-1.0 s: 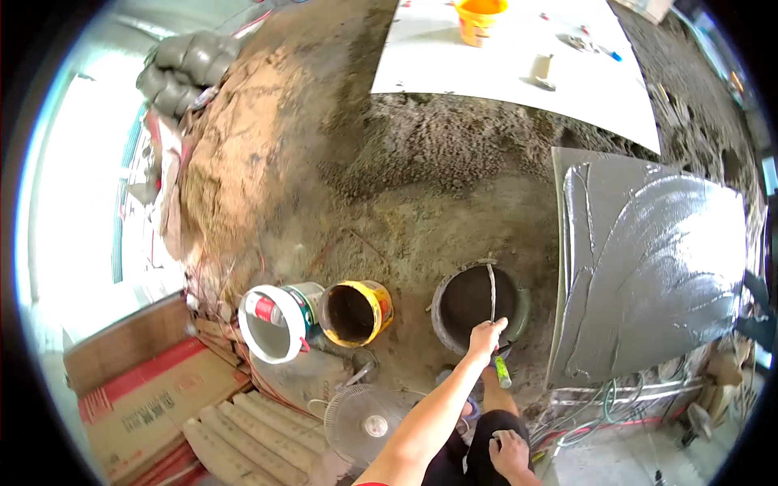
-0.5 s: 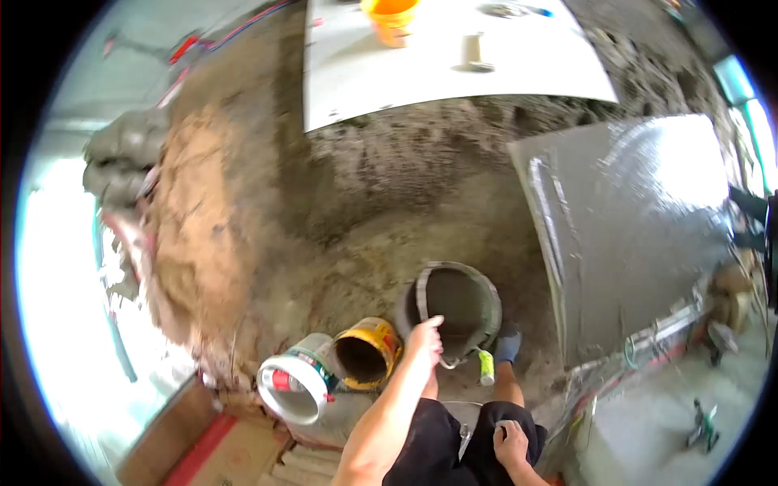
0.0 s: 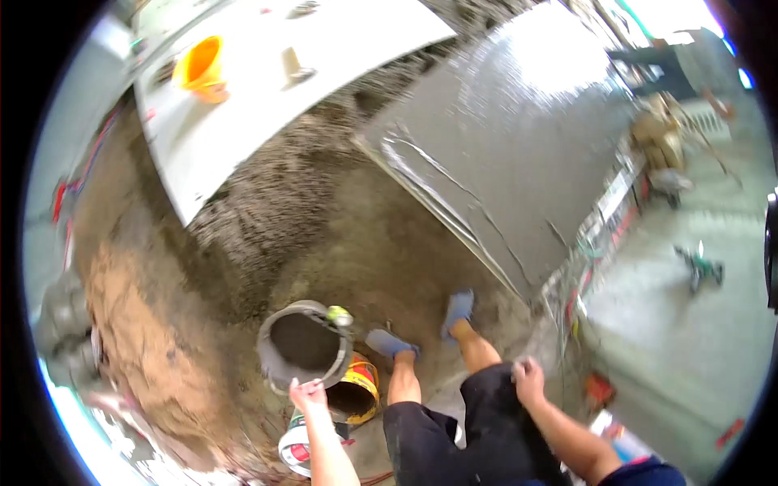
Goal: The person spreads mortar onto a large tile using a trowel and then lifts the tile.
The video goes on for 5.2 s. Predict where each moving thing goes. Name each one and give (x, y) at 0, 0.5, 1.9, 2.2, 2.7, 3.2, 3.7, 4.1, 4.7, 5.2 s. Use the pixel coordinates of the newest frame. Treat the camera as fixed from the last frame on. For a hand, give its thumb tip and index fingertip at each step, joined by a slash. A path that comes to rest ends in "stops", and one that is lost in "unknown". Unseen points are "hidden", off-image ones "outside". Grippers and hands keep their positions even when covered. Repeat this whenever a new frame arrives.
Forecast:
large mortar-coated tile: (511, 152) (511, 152) (551, 116) (566, 136) (609, 174) (616, 191) (622, 188) (644, 177) (652, 162) (656, 182)
left hand: (291, 379)/(297, 391) (282, 385)/(294, 388) (323, 162)/(333, 163) (337, 159)/(348, 161) (403, 216)/(410, 216) (425, 233)/(428, 234) (418, 237)/(426, 240) (428, 241)/(437, 247) (447, 247)/(460, 251) (449, 243)/(457, 242)
right hand: (517, 365)/(516, 368) (513, 327)/(503, 329) (536, 316)/(518, 319) (540, 322)/(521, 326) (574, 355)/(560, 364) (582, 361)/(562, 367) (597, 366)/(580, 373) (638, 393)/(626, 405) unknown

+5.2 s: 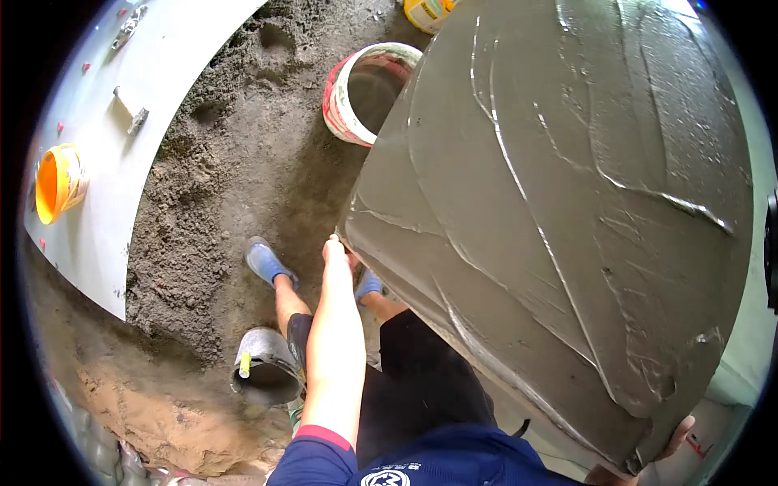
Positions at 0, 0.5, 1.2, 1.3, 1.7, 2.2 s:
large mortar-coated tile: (559, 207) (578, 198) (671, 226) (682, 223) (694, 135) (524, 61)
left hand: (349, 230)/(357, 225) (339, 243)/(345, 240) (483, 348)/(464, 358) (479, 349)/(466, 359) (445, 331)/(434, 339) (425, 342)/(412, 348)
right hand: (675, 413)/(672, 403) (690, 389)/(687, 366) (668, 375)/(662, 352) (662, 377)/(656, 356) (632, 383)/(624, 357) (418, 182)/(404, 188)

